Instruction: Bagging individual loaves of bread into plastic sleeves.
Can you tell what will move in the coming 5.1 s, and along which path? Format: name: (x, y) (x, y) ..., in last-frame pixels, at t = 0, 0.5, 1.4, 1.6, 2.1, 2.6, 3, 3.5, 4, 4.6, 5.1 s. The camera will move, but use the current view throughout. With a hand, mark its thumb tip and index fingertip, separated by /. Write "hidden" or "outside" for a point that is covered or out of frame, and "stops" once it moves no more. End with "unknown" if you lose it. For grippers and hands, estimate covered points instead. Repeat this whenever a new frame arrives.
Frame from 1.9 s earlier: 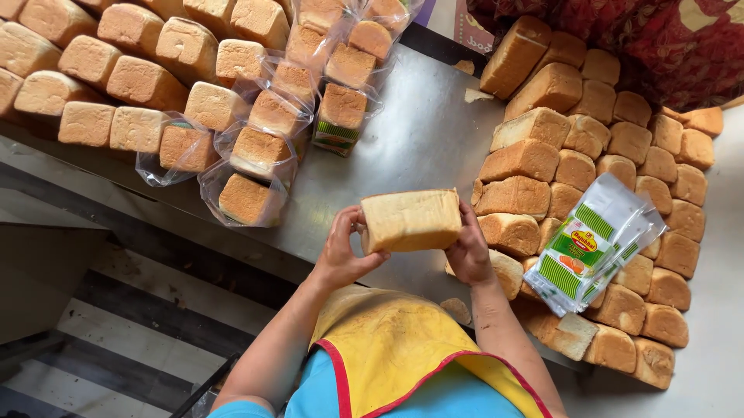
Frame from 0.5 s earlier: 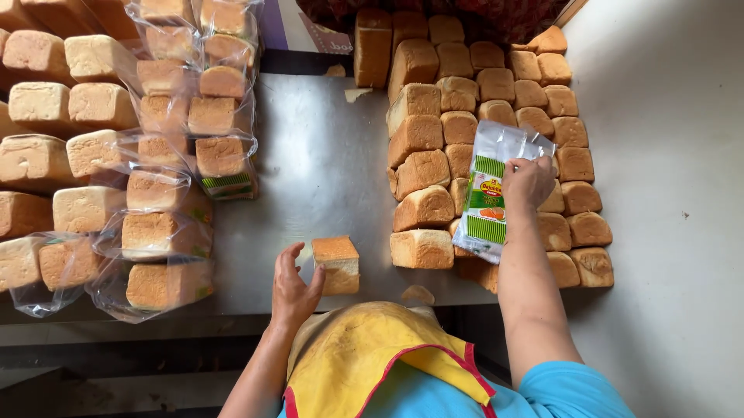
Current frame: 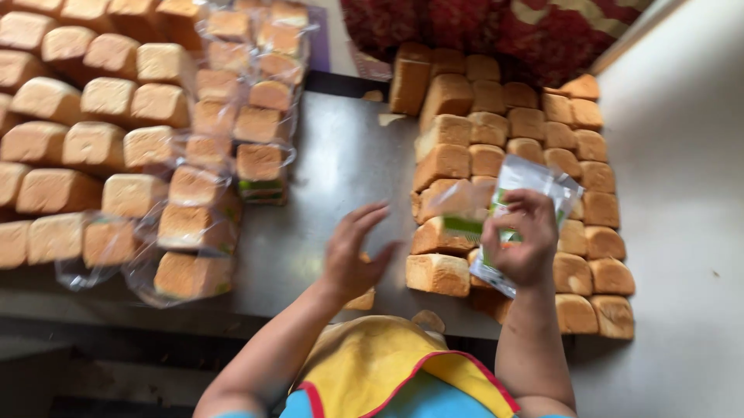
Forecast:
pale-sided sliced bread loaf: (362, 297) (362, 297) (350, 280) (360, 283) (367, 272) (324, 311) (290, 332) (240, 220) (258, 208) stops
clear plastic sleeve with green label: (467, 215) (382, 345) (351, 303) (361, 290) (369, 273) (322, 312) (283, 328) (239, 225) (258, 213) stops
clear plastic sleeve with green label: (525, 192) (525, 192) (525, 192) (525, 192) (525, 192) (525, 192) (525, 192) (525, 192) (525, 192) (493, 228) (519, 235)
left hand: (395, 241)/(386, 209) (389, 317)/(366, 321) (333, 286)/(340, 268) (339, 271)/(343, 263) (329, 256)/(324, 252) (289, 299)/(296, 309) (229, 293)/(237, 294) (231, 247)/(228, 237) (245, 231)/(268, 218) (262, 248)/(278, 246) (338, 252)/(341, 251)
right hand: (490, 219)/(495, 220) (400, 304)/(399, 306) (382, 292)/(376, 267) (385, 270)/(380, 259) (377, 245)/(375, 242) (316, 280)/(315, 276) (264, 257)/(252, 254) (288, 230)/(283, 229) (291, 233)/(289, 234) (502, 203)/(512, 188) (551, 224)/(560, 221)

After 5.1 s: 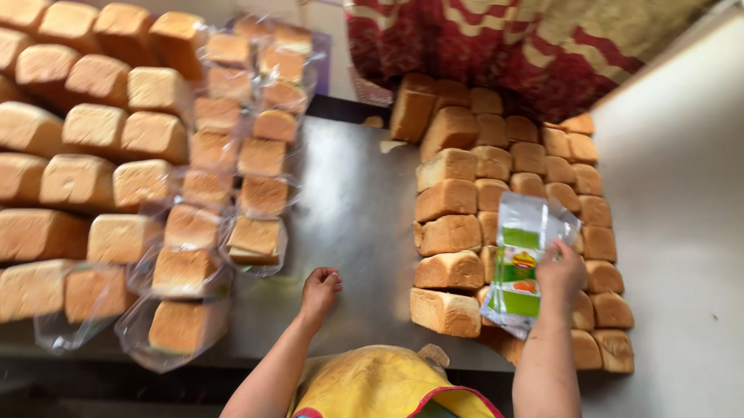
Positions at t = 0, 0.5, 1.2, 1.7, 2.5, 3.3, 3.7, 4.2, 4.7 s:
golden-brown sliced bread loaf: (413, 108) (413, 108) (413, 108) (413, 108) (413, 107) (372, 147) (359, 233) (362, 266) (359, 268)
clear plastic sleeve with green label: (520, 258) (524, 241) (510, 225) (379, 280) (338, 110) (361, 174) (345, 288) (339, 329) (334, 368)
left hand: (335, 273)/(337, 272) (336, 276)/(336, 274) (427, 248)/(423, 228) (362, 228)/(362, 247) (397, 105)/(413, 79) (359, 157)/(341, 138) (369, 247)/(355, 224) (374, 299)/(358, 264) (341, 320)/(326, 291)
right hand: (547, 244)/(555, 240) (527, 223)/(541, 212) (511, 234)/(518, 234) (429, 221)/(428, 216) (401, 143)/(411, 145) (401, 149)/(406, 155) (378, 217)/(359, 222) (378, 243)/(348, 243) (407, 234)/(390, 232)

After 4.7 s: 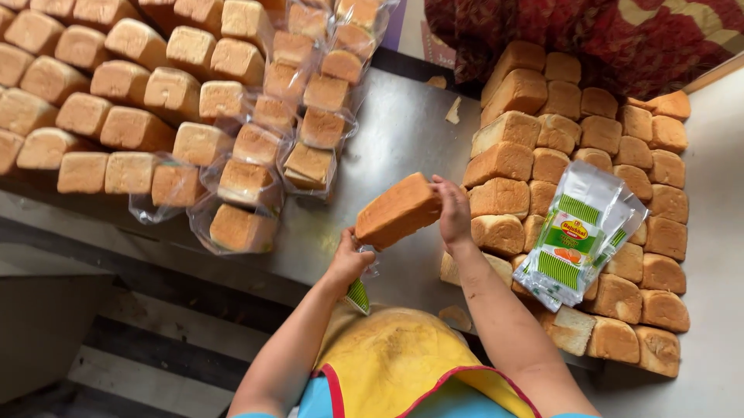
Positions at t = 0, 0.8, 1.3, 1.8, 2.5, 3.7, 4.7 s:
golden-brown sliced bread loaf: (398, 210) (370, 248) (375, 247) (375, 252) (376, 251) (371, 242) (371, 242)
clear plastic sleeve with green label: (359, 288) (329, 303) (350, 316) (351, 314) (351, 312) (375, 286) (376, 279)
left hand: (373, 255)/(363, 228) (331, 276)/(329, 265) (361, 274)/(366, 248) (367, 276)/(366, 256) (368, 279)/(356, 252) (385, 249)/(384, 254) (361, 250)/(365, 262)
right hand: (449, 183)/(433, 180) (381, 255)/(382, 220) (380, 267)/(382, 226) (385, 259)/(388, 248) (385, 253)/(387, 227) (380, 267)/(381, 246) (402, 246)/(397, 249)

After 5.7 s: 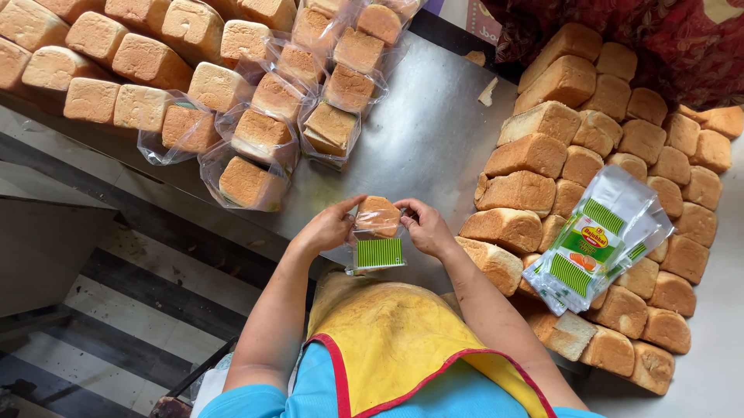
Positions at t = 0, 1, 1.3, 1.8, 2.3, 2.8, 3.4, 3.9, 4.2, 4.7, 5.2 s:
golden-brown sliced bread loaf: (378, 218) (351, 244) (320, 260) (310, 186) (314, 184) (312, 165) (312, 159) (322, 168) stops
clear plastic sleeve with green label: (379, 244) (350, 244) (317, 261) (310, 200) (312, 185) (312, 175) (311, 168) (322, 174) stops
clear plastic sleeve with green label: (591, 237) (591, 237) (591, 237) (591, 237) (591, 237) (591, 237) (600, 239) (607, 245) (640, 255) (617, 263) (425, 258)
left hand: (353, 217)/(365, 197) (323, 242)/(316, 246) (303, 249)/(318, 238) (306, 184)/(307, 180) (304, 206)/(306, 210) (301, 183)/(321, 175) (314, 197)/(319, 194) (377, 207)/(380, 208) (402, 204)/(403, 205) (581, 244)/(595, 227) (477, 296)/(518, 295)
right hand: (401, 219)/(395, 205) (366, 227)/(369, 227) (331, 242)/(332, 234) (366, 168)/(354, 168) (334, 190)/(352, 162) (328, 144)/(323, 127) (631, 224)/(648, 223) (615, 231)/(625, 231) (657, 236)/(665, 243) (583, 287)/(604, 266) (468, 300)/(470, 291)

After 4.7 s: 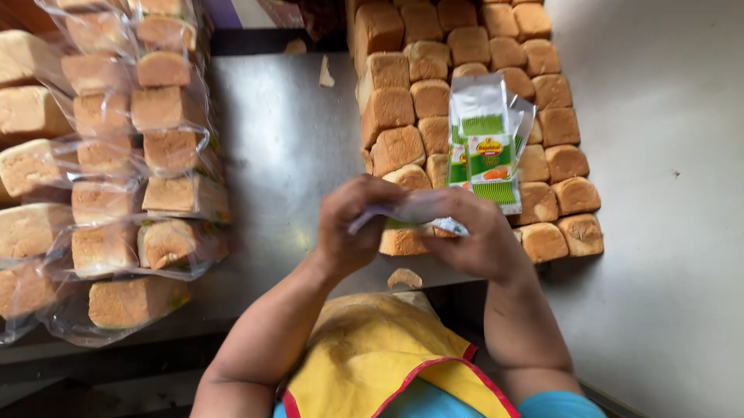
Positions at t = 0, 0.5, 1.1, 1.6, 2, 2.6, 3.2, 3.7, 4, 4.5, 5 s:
light golden bread loaf: (406, 240) (399, 244) (337, 245) (303, 255) (282, 268) (282, 268) (282, 268) (314, 249) (307, 267) (256, 329) (148, 316)
clear plastic sleeve with green label: (409, 211) (316, 274) (321, 298) (313, 300) (275, 317) (317, 306) (323, 277) (335, 237) (325, 254) (270, 312) (171, 302)
left hand: (393, 202)/(390, 184) (384, 276)/(416, 254) (307, 281)/(297, 250) (292, 295)/(295, 284) (281, 310)/(278, 302) (292, 295)/(302, 305) (293, 253)/(282, 221) (296, 240)/(292, 235) (291, 276)/(284, 277) (218, 325)/(234, 307) (164, 331)/(144, 330)
right hand: (415, 238)/(415, 213) (407, 270)/(406, 259) (382, 266)/(382, 247) (331, 279)/(316, 280) (307, 301)/(285, 269) (338, 270)/(349, 285) (346, 252)/(329, 207) (333, 232)/(325, 228) (312, 253)/(303, 253) (257, 274)/(237, 271) (228, 287)/(210, 294)

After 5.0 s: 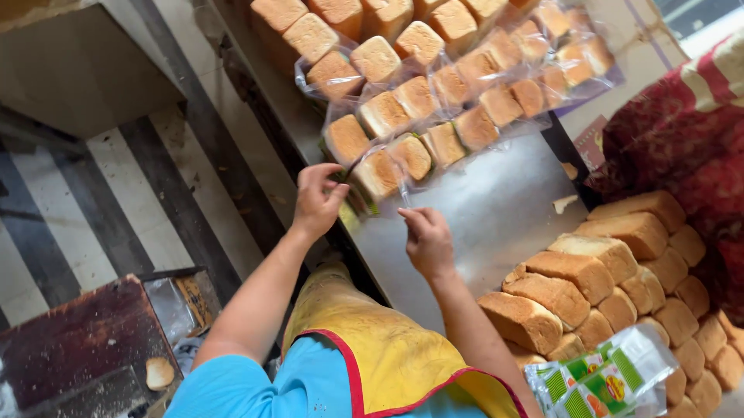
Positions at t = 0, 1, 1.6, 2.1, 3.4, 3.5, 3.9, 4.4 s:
golden bread loaf with rough crust: (521, 322) (521, 322) (521, 322) (521, 322) (470, 279) (468, 277) (456, 282) (448, 288)
clear plastic sleeve with green label: (610, 382) (598, 393) (660, 372) (473, 305) (429, 297) (421, 300) (387, 291) (381, 286)
left hand: (343, 184)/(336, 167) (382, 242)/(382, 244) (511, 300)/(519, 280) (479, 287)/(461, 282) (425, 281)/(439, 248) (420, 280)/(430, 255) (382, 274)/(389, 267) (395, 267)/(401, 264)
right hand: (409, 222)/(401, 212) (621, 399)/(633, 409) (620, 384)/(634, 396) (460, 339)/(471, 338) (472, 324)/(496, 309) (474, 322)/(492, 299) (449, 304)/(451, 290) (453, 300)/(465, 280)

